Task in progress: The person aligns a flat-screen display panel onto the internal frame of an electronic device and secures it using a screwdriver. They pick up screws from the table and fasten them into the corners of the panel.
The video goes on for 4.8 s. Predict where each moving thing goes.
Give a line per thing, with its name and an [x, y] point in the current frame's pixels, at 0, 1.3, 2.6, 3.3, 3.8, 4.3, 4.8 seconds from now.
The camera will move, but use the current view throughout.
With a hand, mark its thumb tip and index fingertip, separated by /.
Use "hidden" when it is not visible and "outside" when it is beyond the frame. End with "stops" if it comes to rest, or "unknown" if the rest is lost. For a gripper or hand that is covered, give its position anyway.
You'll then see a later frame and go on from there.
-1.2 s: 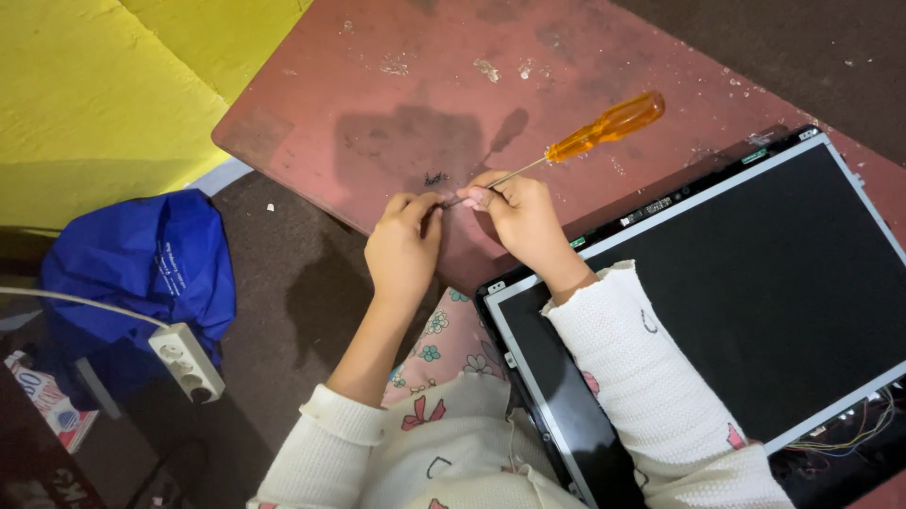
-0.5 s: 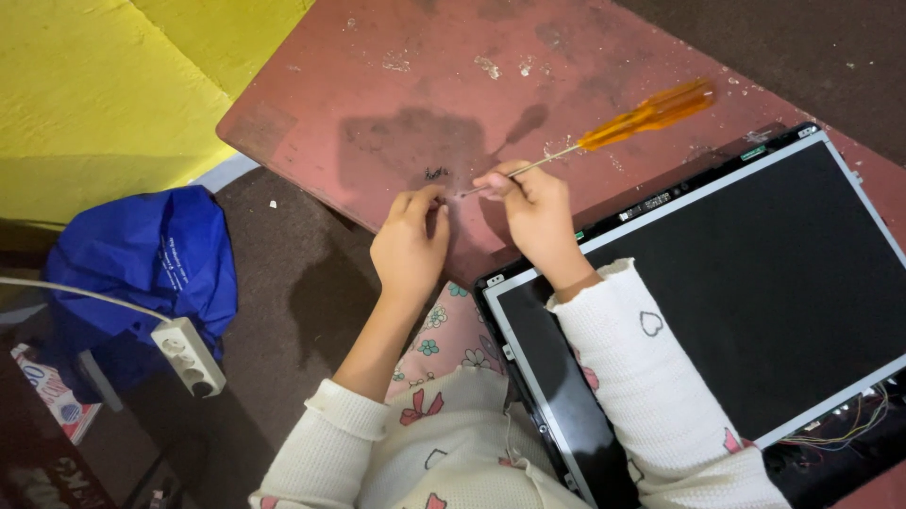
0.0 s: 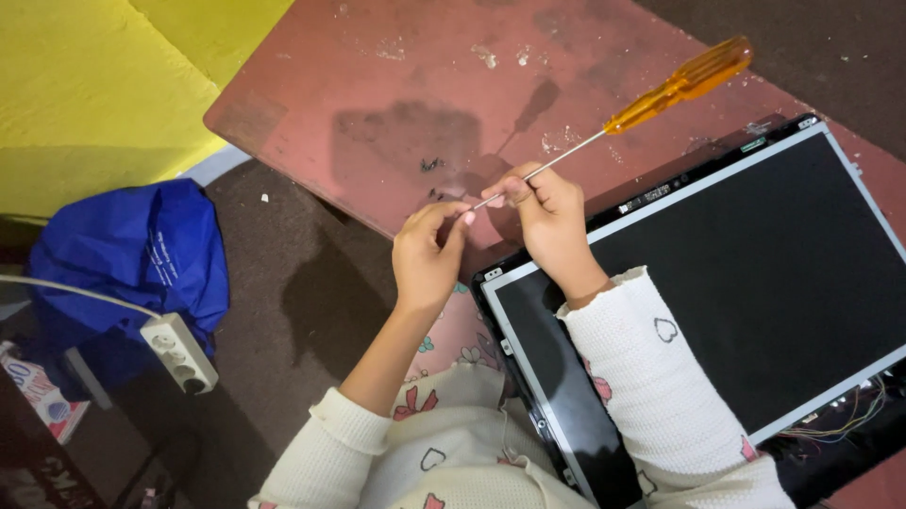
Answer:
orange-handled screwdriver: [627, 120] [611, 130] [601, 181] [575, 198] [552, 191] [563, 169] [572, 166]
small black screw: [466, 212] [459, 215] [497, 265] hidden hidden hidden hidden
left hand: [472, 218]/[469, 211] [465, 222]/[464, 210] [491, 270]/[493, 255] [491, 272]/[496, 260] [493, 273]/[496, 261] [492, 274]/[492, 257] [484, 265]/[492, 259]
right hand: [506, 173]/[490, 191] [492, 182]/[479, 198] [512, 239]/[502, 258] [496, 251]/[499, 261] [496, 253]/[494, 264] [487, 253]/[506, 259] [491, 247]/[511, 255]

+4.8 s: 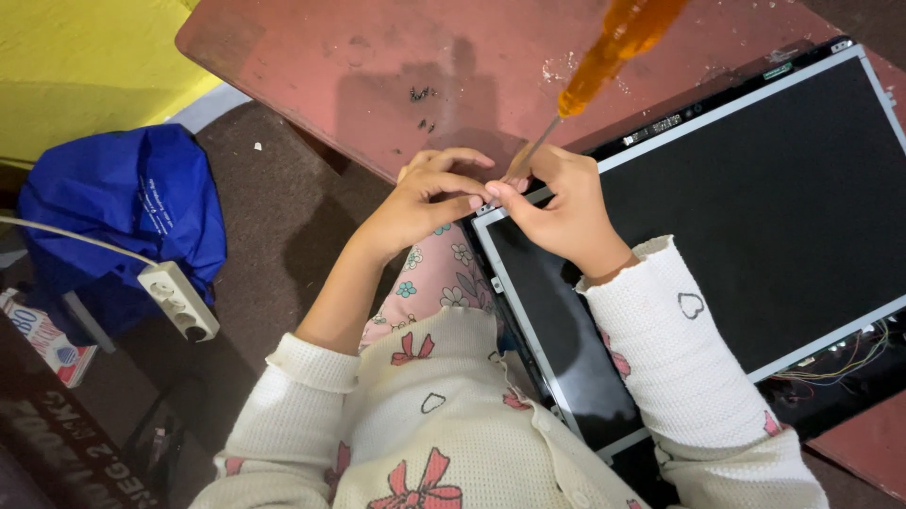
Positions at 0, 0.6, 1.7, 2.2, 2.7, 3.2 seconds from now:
orange-handled screwdriver: [583, 88] [564, 94] [556, 124] [514, 99] [542, 112] [537, 82]
right hand: [492, 182]/[513, 191] [487, 188]/[480, 177] [482, 192]/[509, 201] [474, 186]/[495, 193] [498, 180]/[476, 192] [493, 180]/[497, 196]

